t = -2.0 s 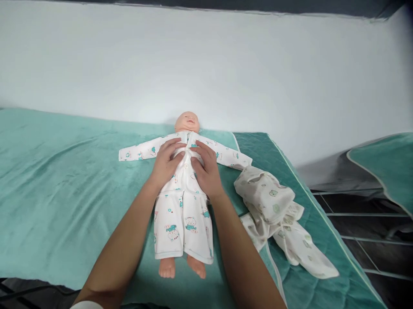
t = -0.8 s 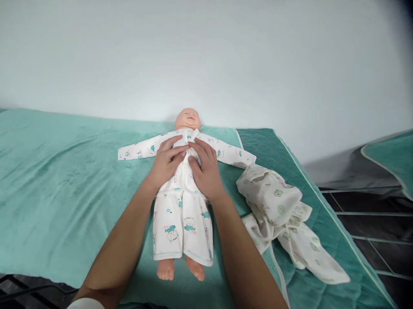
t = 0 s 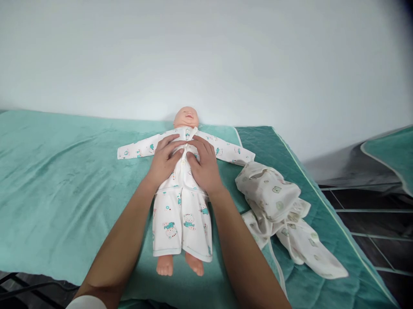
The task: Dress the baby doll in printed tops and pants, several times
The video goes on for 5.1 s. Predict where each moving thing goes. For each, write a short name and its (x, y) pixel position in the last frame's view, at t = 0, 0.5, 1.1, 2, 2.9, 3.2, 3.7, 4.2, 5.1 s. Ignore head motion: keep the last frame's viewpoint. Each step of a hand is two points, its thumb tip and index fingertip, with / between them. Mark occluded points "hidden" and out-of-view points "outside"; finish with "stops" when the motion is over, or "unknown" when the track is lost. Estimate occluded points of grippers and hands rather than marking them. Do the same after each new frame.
white baby top with teal print: (184, 166) (185, 166) (186, 163) (185, 160) (217, 155) (213, 142) (219, 172) (154, 175) (155, 167)
left hand: (182, 151)/(187, 143) (184, 151)/(186, 147) (183, 153)/(186, 152) (181, 164)/(182, 165) (130, 140)/(130, 144) (161, 143)/(161, 138) (154, 141)/(159, 131) (157, 145)/(162, 135) (143, 144)/(148, 134)
right hand: (191, 153)/(186, 144) (190, 146)/(190, 144) (193, 146)/(192, 140) (188, 160)/(186, 164) (240, 147)/(238, 148) (211, 151)/(214, 142) (212, 140)/(205, 134) (183, 136)/(178, 131) (163, 143)/(162, 140)

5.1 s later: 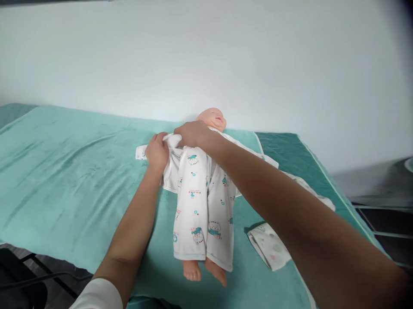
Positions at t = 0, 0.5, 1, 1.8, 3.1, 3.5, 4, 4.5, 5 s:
baby doll: (203, 161) (207, 162) (202, 162) (207, 161) hidden (184, 156) (191, 159) (198, 163) (198, 163)
white baby top with teal print: (171, 167) (173, 169) (169, 170) (242, 164) (245, 165) (239, 166) (252, 169) stops
left hand: (161, 144)/(167, 134) (161, 147)/(165, 135) (162, 148)/(163, 142) (187, 143)/(192, 134) unknown
right hand: (182, 144)/(180, 141) (184, 140)/(183, 135) (199, 133)/(194, 131) (242, 147)/(240, 143) (251, 143)/(245, 146) (256, 142)/(254, 146) (276, 141)/(274, 132) (218, 143)/(215, 138) (209, 148)/(213, 137)

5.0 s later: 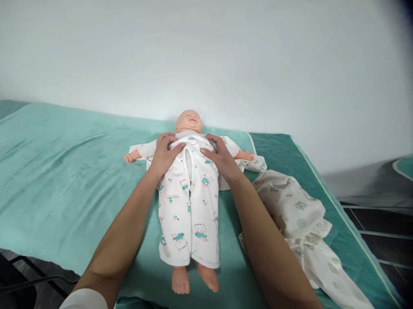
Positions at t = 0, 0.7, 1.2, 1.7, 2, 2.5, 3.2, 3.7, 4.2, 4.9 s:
baby doll: (188, 163) (188, 163) (188, 163) (187, 162) (187, 160) (191, 147) (189, 152) stops
white baby pants with teal print: (188, 203) (190, 205) (188, 207) (188, 216) (188, 212) (187, 197) (187, 206) (187, 206) (186, 211) (184, 228)
left hand: (182, 144)/(178, 145) (182, 143)/(178, 146) (179, 145)/(175, 145) (173, 179)/(166, 188) (173, 184)/(166, 177) (176, 164)/(171, 163) (176, 183)/(167, 180) (175, 183)/(167, 182) (176, 206)/(168, 205) (174, 266)/(175, 223)
right hand: (200, 149)/(205, 137) (201, 152)/(213, 156) (210, 170)/(227, 177) (205, 177)/(220, 179) (206, 174)/(216, 181) (207, 163)/(211, 163) (203, 186)/(215, 199) (203, 184)/(212, 195) (203, 203)/(208, 208) (188, 259)/(199, 237)

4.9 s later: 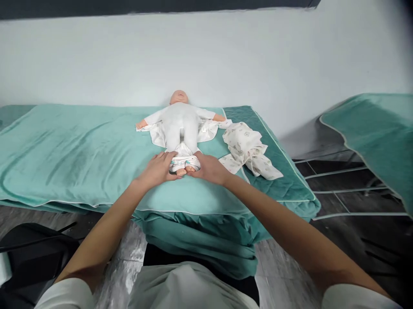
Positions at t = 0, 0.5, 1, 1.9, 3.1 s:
baby doll: (180, 122) (180, 122) (180, 122) (180, 122) (129, 123)
white baby pants with teal print: (184, 162) (182, 175) (184, 157) (156, 157) (151, 155)
left hand: (180, 178)/(178, 155) (171, 184)/(175, 172) (132, 101)/(128, 102) (131, 108)/(122, 105) (116, 119)/(124, 125)
right hand: (188, 171)/(193, 161) (188, 184)/(189, 177) (182, 93)/(197, 101) (152, 112)/(160, 122) (130, 98)/(132, 95)

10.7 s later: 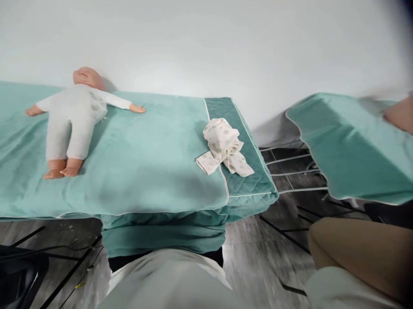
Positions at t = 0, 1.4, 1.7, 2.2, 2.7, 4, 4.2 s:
cream baby clothes with green print: (223, 146) (218, 142) (220, 139) (173, 133) (185, 132) (147, 125) (151, 123)

